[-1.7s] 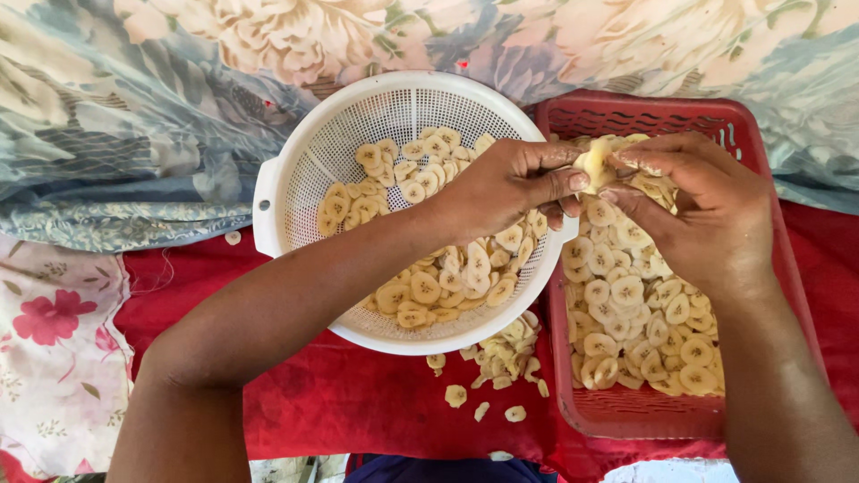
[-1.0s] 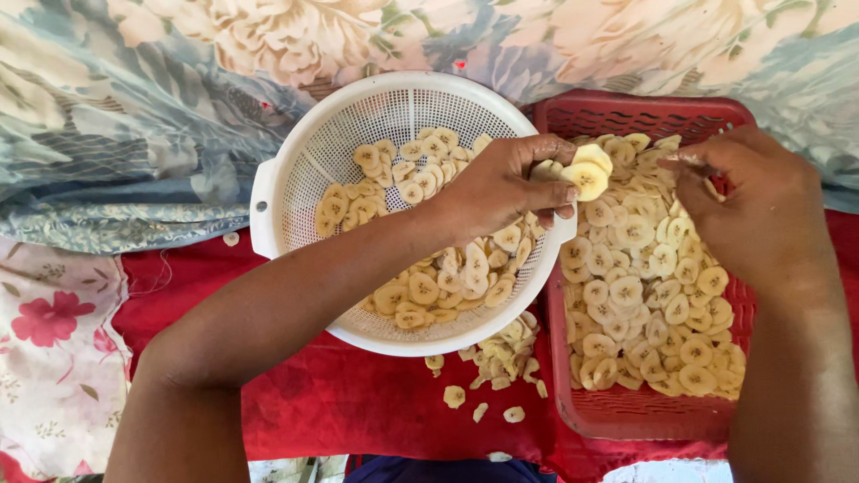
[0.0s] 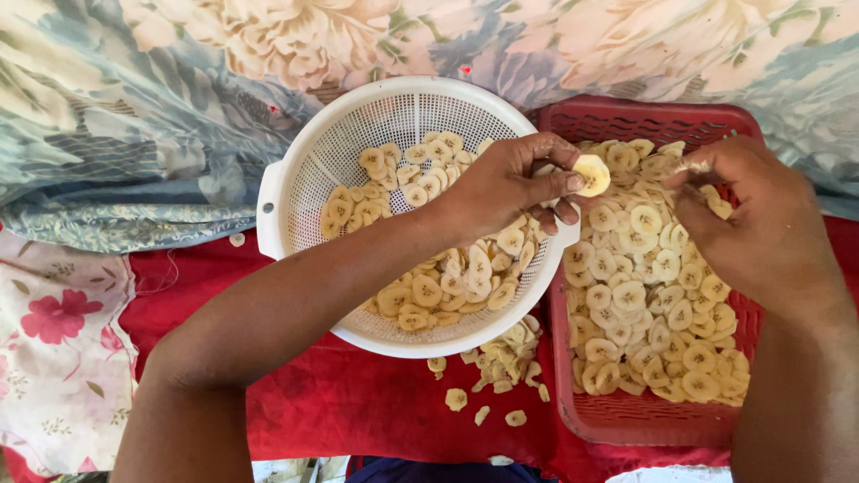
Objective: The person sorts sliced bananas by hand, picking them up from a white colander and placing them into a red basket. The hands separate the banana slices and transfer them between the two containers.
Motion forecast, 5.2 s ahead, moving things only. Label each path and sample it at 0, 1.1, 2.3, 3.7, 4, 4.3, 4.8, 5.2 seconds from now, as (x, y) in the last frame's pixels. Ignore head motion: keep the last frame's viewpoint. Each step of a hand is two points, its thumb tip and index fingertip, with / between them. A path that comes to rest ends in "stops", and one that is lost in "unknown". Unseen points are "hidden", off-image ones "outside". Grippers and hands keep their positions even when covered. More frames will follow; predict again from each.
small stack of banana slices: (589, 174) (578, 201) hidden hidden hidden hidden hidden hidden
large clump of banana slices: hidden hidden hidden (433, 256) (435, 258) (446, 268) (438, 232) (491, 195)
left hand: (571, 178)/(582, 172) (555, 117)/(584, 137) (432, 149)/(428, 144) (404, 310)/(433, 226) (408, 309)/(425, 260) (419, 317)/(435, 287) (448, 250)/(471, 232) (491, 190)/(502, 187)
right hand: (676, 193)/(679, 175) (595, 198)/(597, 183) (563, 351)/(546, 333) (557, 322)/(530, 302) (556, 322)/(531, 303) (556, 322)/(533, 304) (559, 314)/(530, 293) (536, 264)/(542, 224)

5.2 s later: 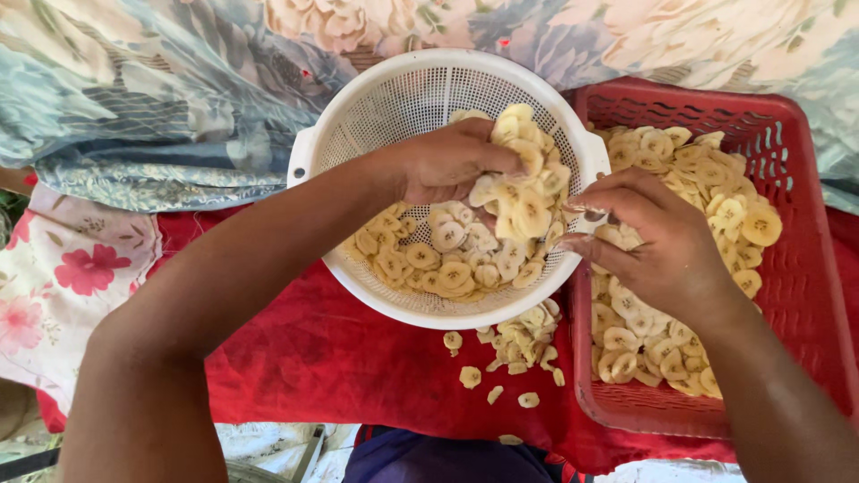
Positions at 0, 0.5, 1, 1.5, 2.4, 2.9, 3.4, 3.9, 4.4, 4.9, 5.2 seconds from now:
large clump of banana slices: (523, 174) (540, 168) (545, 175) (548, 174) (542, 163) (553, 167) (554, 163) (549, 156) (546, 151) stops
banana slice: hidden hidden hidden hidden (557, 204) (589, 194) hidden hidden hidden hidden hidden
left hand: (526, 167)/(535, 167) (538, 208)/(563, 167) (533, 219)/(563, 178) (544, 218)/(572, 170) (537, 197)/(561, 159) (552, 193)/(571, 161) (557, 200)/(580, 156) (556, 194)/(578, 148) (556, 189)/(575, 143) (561, 188)/(572, 139) (558, 185)/(567, 145)
right hand: (566, 246)/(576, 205) (565, 235)/(570, 194) (565, 227)/(563, 186) (570, 227)/(576, 182) (585, 219)/(583, 200) (618, 195)/(622, 176) (601, 185)/(617, 155) (583, 215)/(597, 168) (582, 205)/(594, 171) (585, 194)/(589, 175) (577, 196)/(586, 169)

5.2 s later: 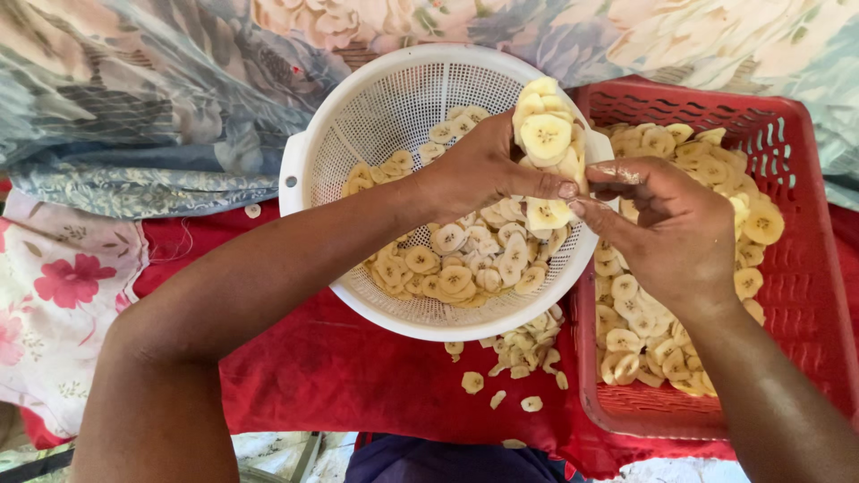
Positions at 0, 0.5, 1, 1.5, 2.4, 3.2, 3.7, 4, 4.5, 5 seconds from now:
large clump of banana slices: (548, 152) (547, 150) (549, 151) (558, 167) (569, 178) (569, 177) (567, 162) (568, 166) (567, 165) (559, 157)
banana slice: hidden hidden hidden hidden hidden (581, 165) (702, 173) hidden hidden hidden
banana slice: hidden hidden hidden hidden hidden hidden hidden hidden (589, 160) (616, 172)
left hand: (564, 190)/(572, 147) (567, 188)/(576, 141) (560, 188)/(569, 141) (566, 195)/(579, 150) (552, 226)/(591, 149) (557, 221)/(587, 145) (551, 204)/(585, 133) (554, 214)/(586, 138) (555, 209)/(586, 140) (562, 186)/(585, 143)
right hand: (584, 201)/(593, 174) (594, 197)/(596, 172) (650, 157)/(655, 148) (647, 222)/(658, 172) (642, 195)/(653, 184) (589, 172)/(583, 175) (709, 181)/(747, 187) (632, 177)/(658, 161) (610, 164)/(606, 169) (644, 170)/(640, 168)

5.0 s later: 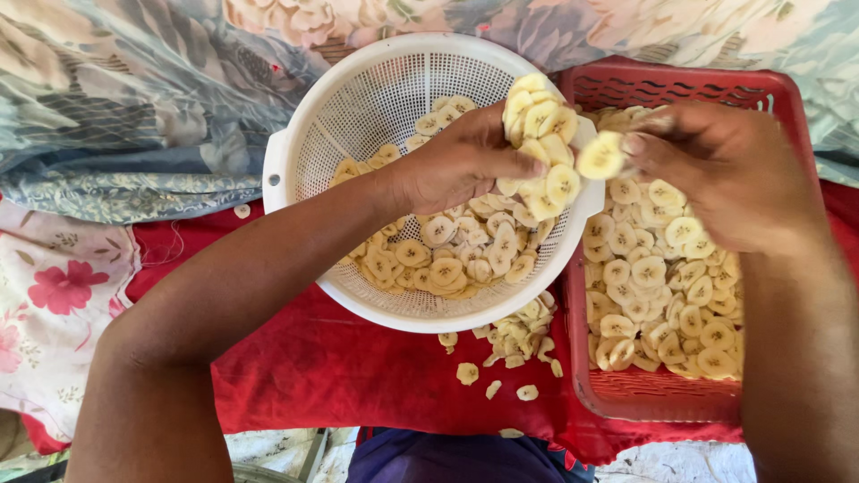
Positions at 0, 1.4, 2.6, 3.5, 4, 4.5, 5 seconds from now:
banana slice: hidden hidden (550, 206) (554, 196) (599, 196) hidden hidden
left hand: (543, 171)/(567, 127) (535, 158)/(569, 116) (532, 203)/(554, 101) (530, 193)/(555, 108) (531, 192)/(561, 109) (531, 194)/(560, 115) (516, 173)/(563, 109)
right hand: (629, 152)/(625, 151) (653, 196)/(652, 157) (565, 208)/(579, 184) (566, 221)/(569, 190) (620, 207)/(629, 185) (568, 219)/(581, 168) (688, 166)/(699, 158)

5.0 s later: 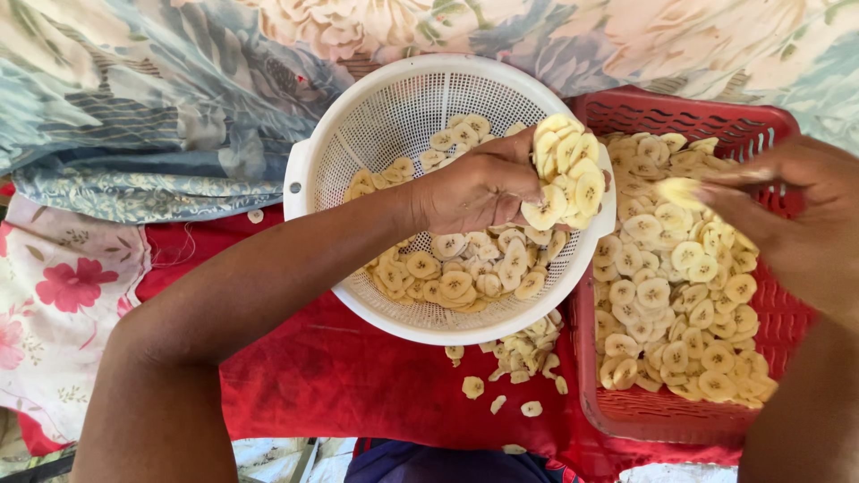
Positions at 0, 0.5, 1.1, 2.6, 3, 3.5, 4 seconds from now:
banana slice: hidden (544, 206) (596, 201) hidden hidden hidden hidden
left hand: (538, 192)/(583, 133) (542, 174)/(586, 137) (545, 187)/(585, 142) (542, 210)/(582, 138) (540, 204)/(569, 133) (555, 200)/(582, 144) (549, 213)/(582, 149)
right hand: (702, 194)/(712, 186) (704, 228)/(687, 219) (625, 204)/(629, 193) (561, 224)/(587, 190) (574, 211)/(591, 200) (719, 198)/(720, 184) (575, 237)/(596, 215)

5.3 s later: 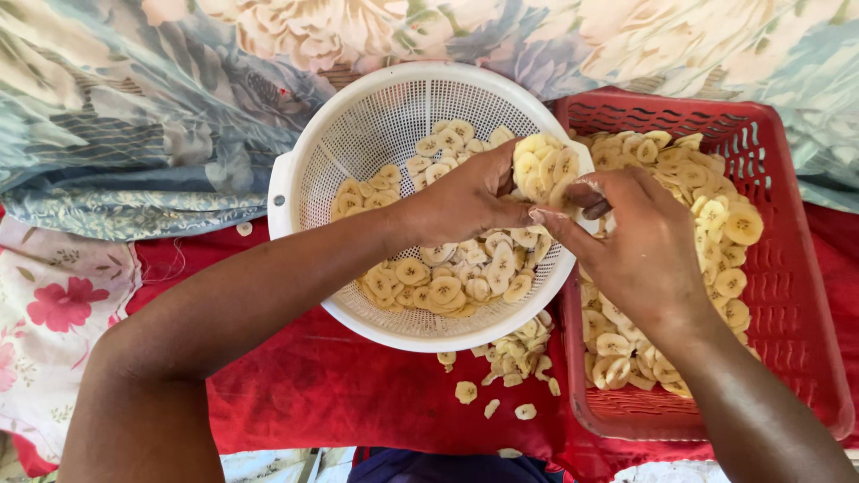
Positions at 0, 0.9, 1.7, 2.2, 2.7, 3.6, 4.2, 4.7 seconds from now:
large clump of banana slices: (545, 169) (546, 171) (548, 173) (548, 175) (545, 170) (542, 177) (536, 167) (544, 190)
left hand: (540, 218)/(556, 152) (537, 201)/(556, 154) (537, 204)/(563, 148) (535, 205)/(558, 151) (531, 195)/(556, 147) (534, 174)/(558, 158) (531, 163)/(558, 146) (540, 180)/(569, 164)
right hand: (544, 216)/(576, 193) (616, 241)/(620, 196) (664, 213)/(677, 190) (591, 202)/(607, 172) (598, 234)/(602, 220) (586, 198)/(589, 192) (662, 210)/(646, 196) (589, 196)/(595, 171)

